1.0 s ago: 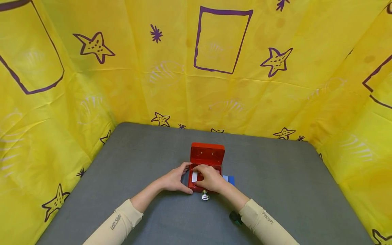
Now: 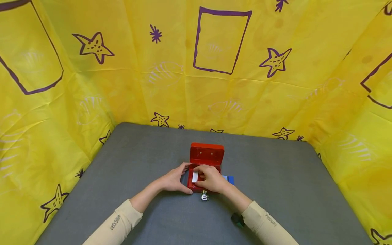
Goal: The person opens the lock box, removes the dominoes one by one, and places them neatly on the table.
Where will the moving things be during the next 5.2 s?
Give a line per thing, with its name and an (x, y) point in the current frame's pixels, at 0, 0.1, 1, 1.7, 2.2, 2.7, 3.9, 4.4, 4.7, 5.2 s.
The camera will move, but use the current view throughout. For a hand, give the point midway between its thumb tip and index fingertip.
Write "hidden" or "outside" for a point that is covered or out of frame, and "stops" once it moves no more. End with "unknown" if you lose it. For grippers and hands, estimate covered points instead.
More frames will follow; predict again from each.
white domino: (195, 177) (195, 177) (200, 176) (207, 175) (212, 173) (219, 172) (232, 176) (236, 179) stops
right hand: (192, 178) (192, 179) (197, 178) (203, 177) (210, 175) (217, 174) (230, 178) (233, 181) stops

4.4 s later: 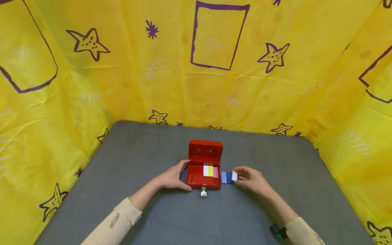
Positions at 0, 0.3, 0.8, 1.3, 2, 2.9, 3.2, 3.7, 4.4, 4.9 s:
right hand: (232, 177) (234, 179) (234, 179) (235, 180) (234, 181) (234, 179) (234, 178) (233, 175) (228, 172) (221, 170)

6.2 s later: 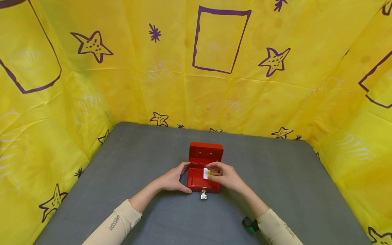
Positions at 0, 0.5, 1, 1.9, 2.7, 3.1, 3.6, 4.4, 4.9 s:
white domino: (206, 174) (206, 174) (206, 174) (202, 175) (199, 176) (198, 176) (197, 177) (193, 177) (192, 178)
right hand: (205, 174) (202, 176) (201, 176) (199, 175) (197, 176) (199, 176) (196, 177) (192, 178) (191, 179)

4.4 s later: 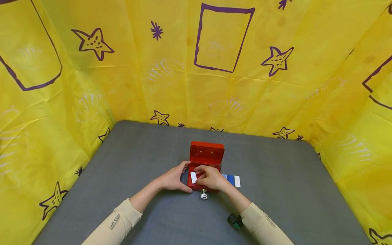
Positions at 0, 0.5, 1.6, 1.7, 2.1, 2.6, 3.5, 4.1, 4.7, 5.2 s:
white domino: (194, 177) (193, 177) (193, 178) (193, 178) (195, 177) (197, 176) (205, 173) (214, 171) (225, 172) (233, 173)
right hand: (193, 178) (192, 179) (190, 180) (190, 180) (192, 180) (195, 178) (203, 175) (212, 173) (223, 174) (232, 176)

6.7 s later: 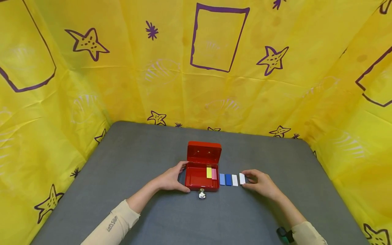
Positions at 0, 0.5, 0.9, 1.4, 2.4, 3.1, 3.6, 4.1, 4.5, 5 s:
right hand: (241, 181) (240, 183) (240, 183) (240, 183) (240, 179) (238, 175) (233, 171) (226, 168) (219, 168) (213, 168)

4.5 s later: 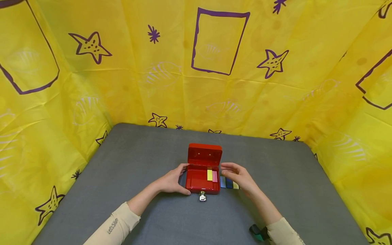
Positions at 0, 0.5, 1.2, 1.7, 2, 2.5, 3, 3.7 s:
yellow domino: (209, 175) (209, 175) (209, 175) (209, 173) (208, 174) (206, 176) (203, 177) (201, 177)
right hand: (220, 170) (214, 170) (208, 172) (205, 175) (203, 176) (200, 177) stops

